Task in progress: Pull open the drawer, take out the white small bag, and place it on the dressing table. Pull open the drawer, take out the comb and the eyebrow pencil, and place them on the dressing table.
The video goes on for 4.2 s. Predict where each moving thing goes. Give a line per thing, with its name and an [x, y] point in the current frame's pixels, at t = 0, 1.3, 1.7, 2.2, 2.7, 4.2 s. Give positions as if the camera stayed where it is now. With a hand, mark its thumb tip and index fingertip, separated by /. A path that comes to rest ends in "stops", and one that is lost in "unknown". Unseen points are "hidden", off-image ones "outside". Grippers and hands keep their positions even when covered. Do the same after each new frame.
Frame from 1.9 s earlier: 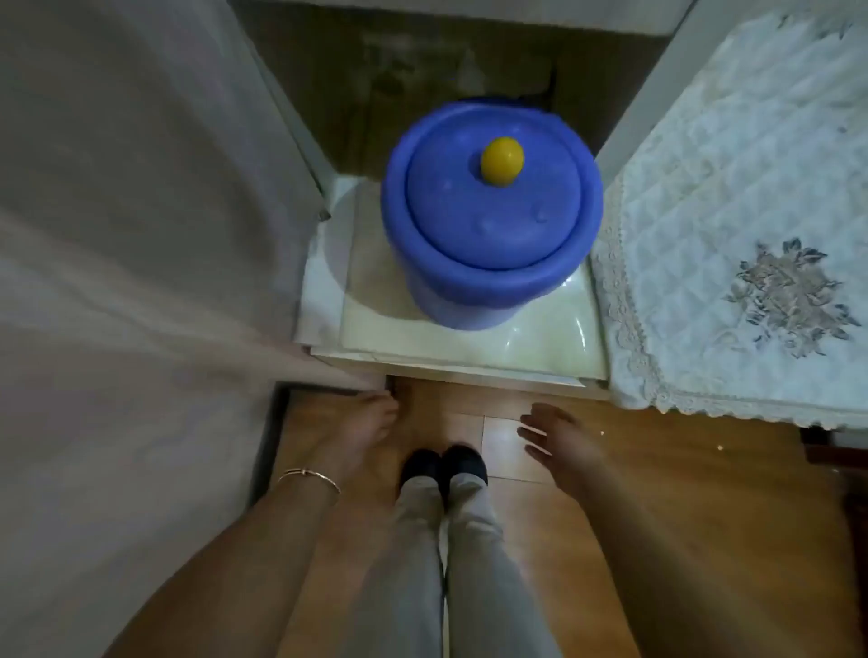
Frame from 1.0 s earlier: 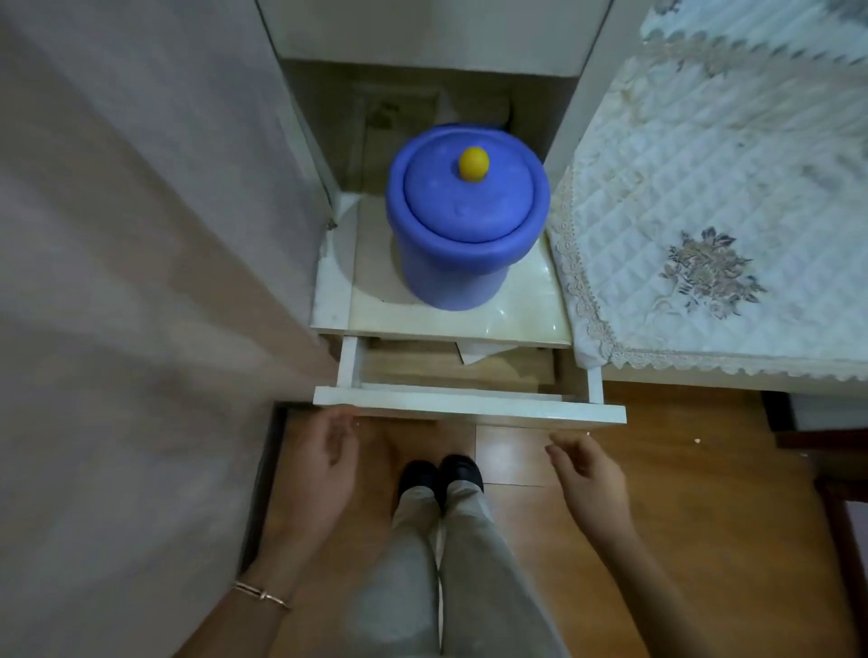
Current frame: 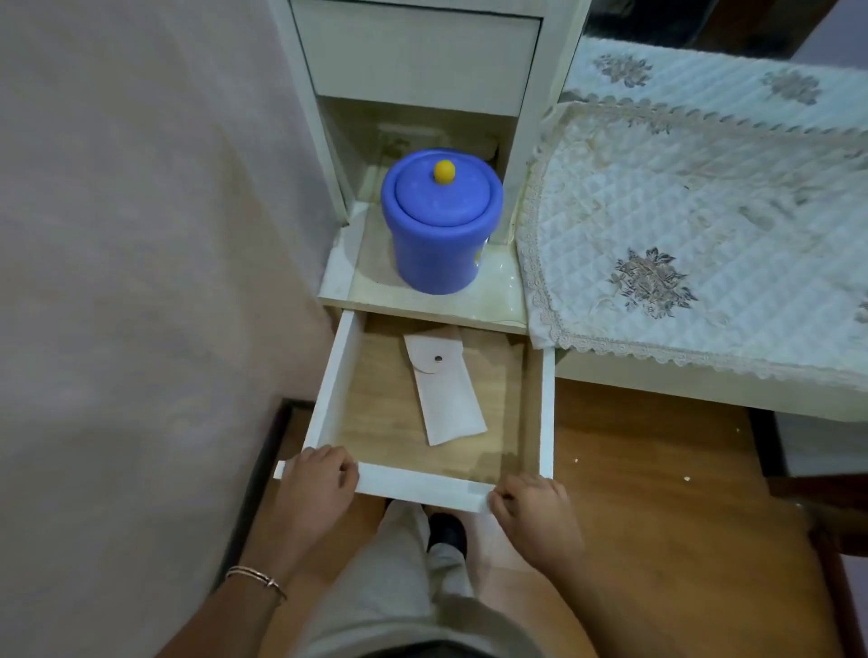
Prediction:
small white drawer with wooden bottom: [427, 414] [438, 418] [438, 418] [438, 418] [438, 418] [439, 341]
small white snap pouch: [445, 387] [443, 379] [546, 328] [584, 243] stops
left hand: [350, 462]/[350, 476] [349, 404]/[338, 354] [362, 403]/[351, 376] [348, 402]/[347, 378] [348, 404]/[355, 386] [374, 341]/[376, 296]
right hand: [494, 485]/[495, 495] [456, 398]/[469, 389] [569, 356]/[572, 344] [552, 284]/[597, 270] [561, 292]/[587, 270] [498, 341]/[512, 312]

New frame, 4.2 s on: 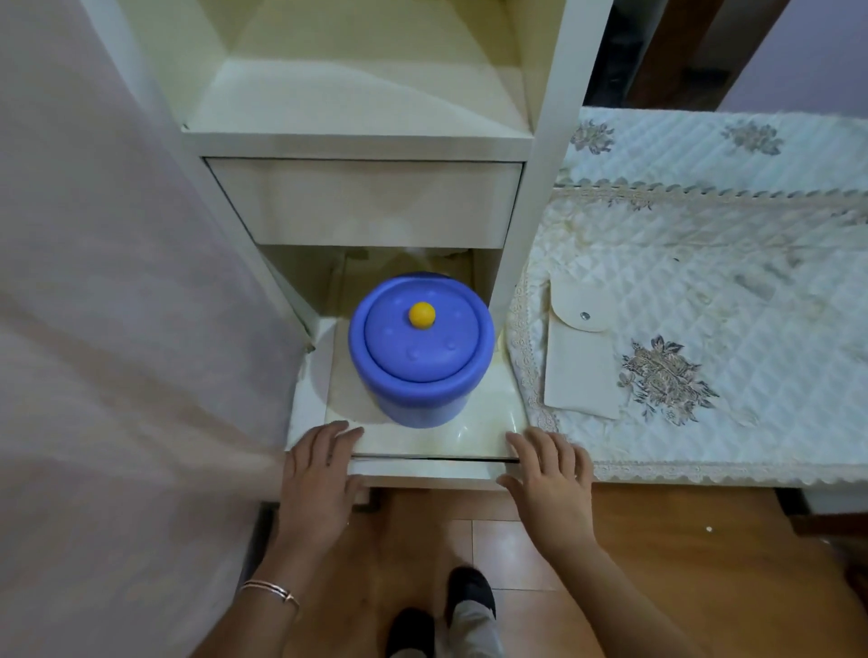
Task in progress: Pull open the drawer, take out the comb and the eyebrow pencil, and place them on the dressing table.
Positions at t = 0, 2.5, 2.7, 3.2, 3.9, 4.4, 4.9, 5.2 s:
wide white drawer: hidden [763, 486] [763, 486] [763, 486] outside outside outside outside
left hand: [358, 487]/[355, 435] [680, 588]/[688, 590] [680, 532]/[674, 531] [661, 499]/[677, 489] [753, 552]/[728, 518] [749, 618]/[743, 624] outside outside
right hand: [505, 472]/[516, 437] outside [851, 554]/[839, 562] [820, 502]/[814, 493] outside outside outside outside

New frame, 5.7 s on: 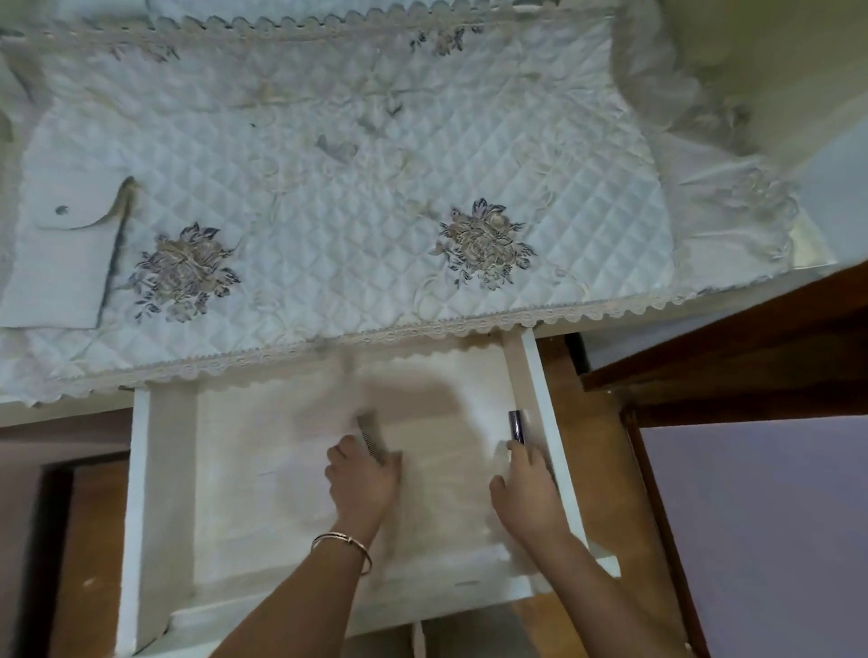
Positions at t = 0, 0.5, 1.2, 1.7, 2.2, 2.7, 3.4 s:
wide white drawer: [350, 495] [350, 495] [350, 495] [350, 495] [350, 485] [347, 440] [324, 364]
white comb: [370, 437] [362, 448] [210, 250] [227, 252] stops
thick black eyebrow pencil: [517, 431] [483, 433] [298, 245] [314, 244] stops
left hand: [397, 456]/[350, 448] [360, 462]/[358, 452] [193, 233]/[194, 226] [187, 311]/[192, 294] outside/[268, 585] [239, 528]/[253, 541] [235, 354]/[223, 374]
right hand: [500, 475]/[504, 441] [497, 457]/[488, 424] [293, 236]/[301, 208] [338, 295]/[346, 268] [404, 611]/[434, 586] [421, 516]/[428, 483] [403, 369]/[408, 324]

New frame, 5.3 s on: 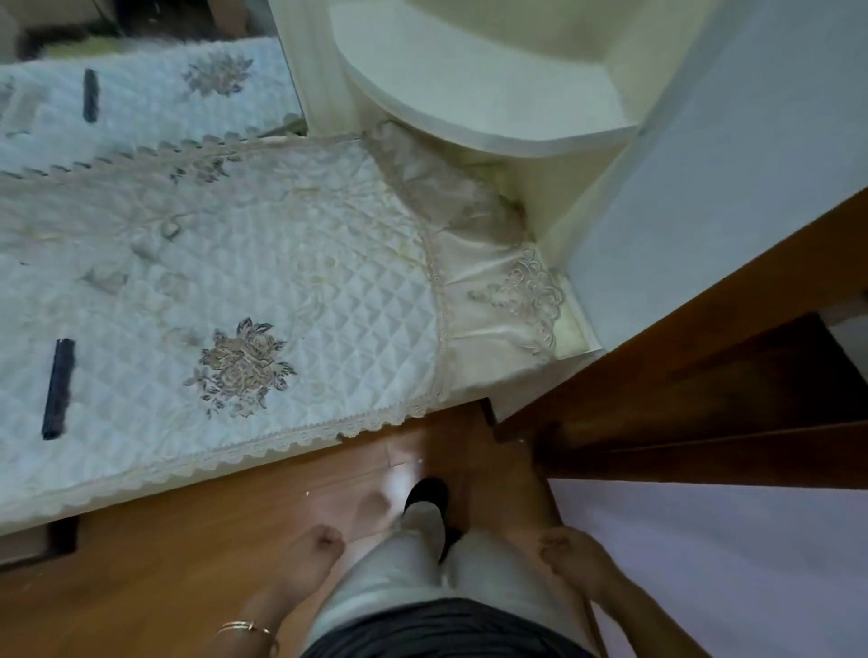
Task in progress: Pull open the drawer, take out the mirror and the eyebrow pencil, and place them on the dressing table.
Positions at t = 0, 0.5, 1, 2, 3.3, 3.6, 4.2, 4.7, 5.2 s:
small white drawer with wooden bottom: hidden hidden [444, 418] [474, 443] [491, 501] stops
yellow hand mirror: hidden hidden hidden [436, 422] [447, 446] [444, 445] [456, 493] [258, 393] [167, 327]
thin rose-silver eyebrow pencil: hidden hidden hidden [483, 430] [524, 494] [521, 493] [520, 510] [402, 422] [275, 339]
right hand: [544, 551]/[542, 536] [511, 436]/[503, 436] [502, 403]/[499, 395] [544, 444]/[541, 429] [526, 487]/[527, 488] [519, 482]/[529, 478] [513, 497]/[513, 497] [397, 420]/[395, 412] [268, 328]/[274, 318]

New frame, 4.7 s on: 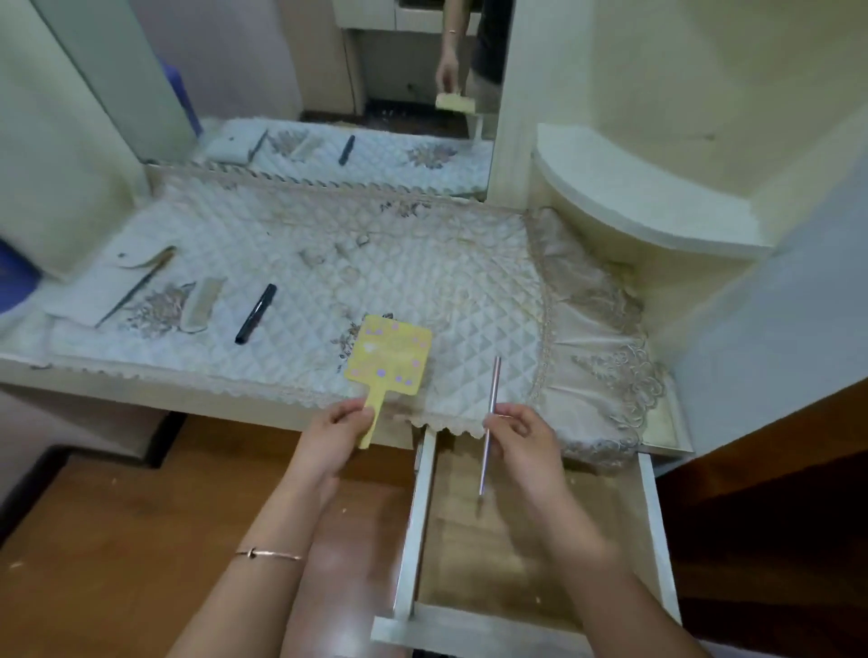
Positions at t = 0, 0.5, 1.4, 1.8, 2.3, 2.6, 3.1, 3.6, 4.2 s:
small white drawer with wooden bottom: [532, 543] [532, 543] [532, 543] [536, 549] [531, 497] [516, 466] [515, 462] [533, 448] [533, 448]
yellow hand mirror: [387, 361] [338, 301] stops
thin rose-silver eyebrow pencil: [488, 425] [404, 335] [404, 323] stops
left hand: [371, 412]/[372, 402] [330, 324]/[327, 327] [433, 530]/[445, 528] [439, 646]/[435, 633] [448, 531]/[442, 488] [452, 465]/[455, 412] [447, 453]/[451, 409] [360, 542]/[371, 542] outside
right hand: [486, 420]/[486, 413] [405, 324]/[410, 320] [552, 544]/[553, 542] outside [581, 541]/[606, 523] [575, 496]/[591, 427] [575, 457]/[590, 416] [582, 521]/[585, 473] outside

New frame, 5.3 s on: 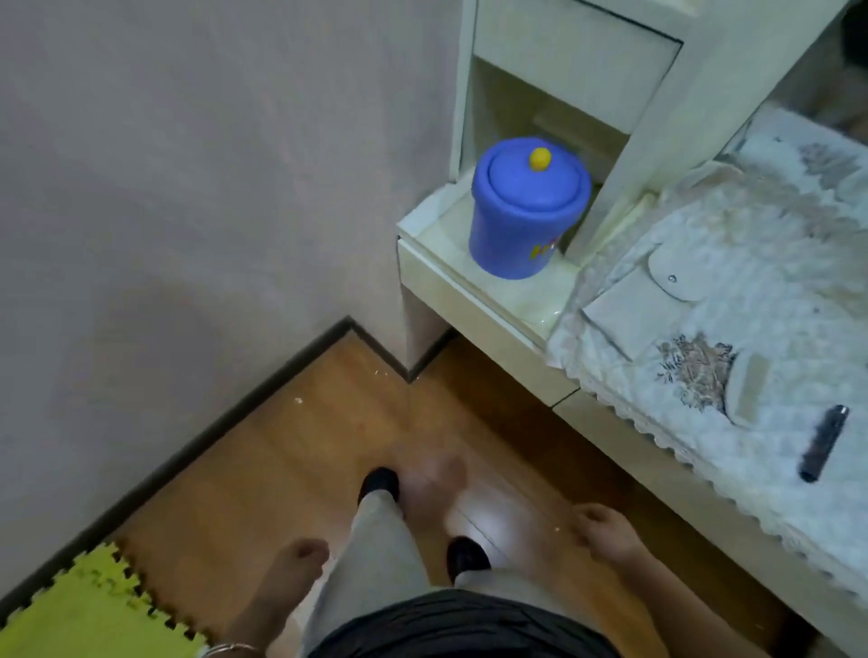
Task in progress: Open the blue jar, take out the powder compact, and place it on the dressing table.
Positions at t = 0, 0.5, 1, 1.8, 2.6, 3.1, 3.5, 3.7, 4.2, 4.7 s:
blue jar lid with yellow knob: [536, 174] [536, 174] [536, 174] [531, 167] [591, 286] [567, 293] stops
round white powder compact: hidden hidden hidden hidden [528, 190] [528, 190] [520, 213] [521, 201] [651, 293] [701, 355]

